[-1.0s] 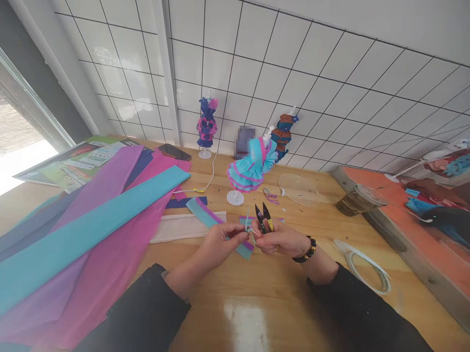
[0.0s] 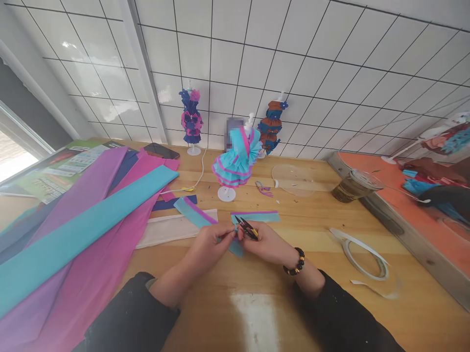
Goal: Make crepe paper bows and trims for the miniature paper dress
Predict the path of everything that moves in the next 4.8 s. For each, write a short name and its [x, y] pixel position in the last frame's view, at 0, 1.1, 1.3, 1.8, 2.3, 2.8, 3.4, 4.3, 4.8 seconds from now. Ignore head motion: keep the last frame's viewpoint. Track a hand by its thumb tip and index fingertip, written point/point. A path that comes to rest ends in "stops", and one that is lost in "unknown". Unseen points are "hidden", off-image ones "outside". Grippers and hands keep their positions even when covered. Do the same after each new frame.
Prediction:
black and yellow thread snips: [248, 229] [254, 221] [253, 221] [251, 221] [251, 225] [255, 221] [256, 220] [252, 221] [252, 222]
left hand: [233, 234]/[242, 242] [236, 233]/[243, 237] [237, 232]/[240, 240] [237, 233]/[239, 244] [229, 223]/[234, 231] [234, 231]/[235, 228] [234, 230]/[234, 228] [228, 228]/[233, 228] [233, 228]/[231, 226]
right hand: [242, 241]/[243, 242] [239, 231]/[247, 232] [238, 234]/[243, 234] [241, 227]/[236, 230] [237, 232]/[234, 233] [237, 230]/[234, 226] [239, 228]/[236, 226] [237, 228]/[236, 219] [236, 230]/[234, 229]

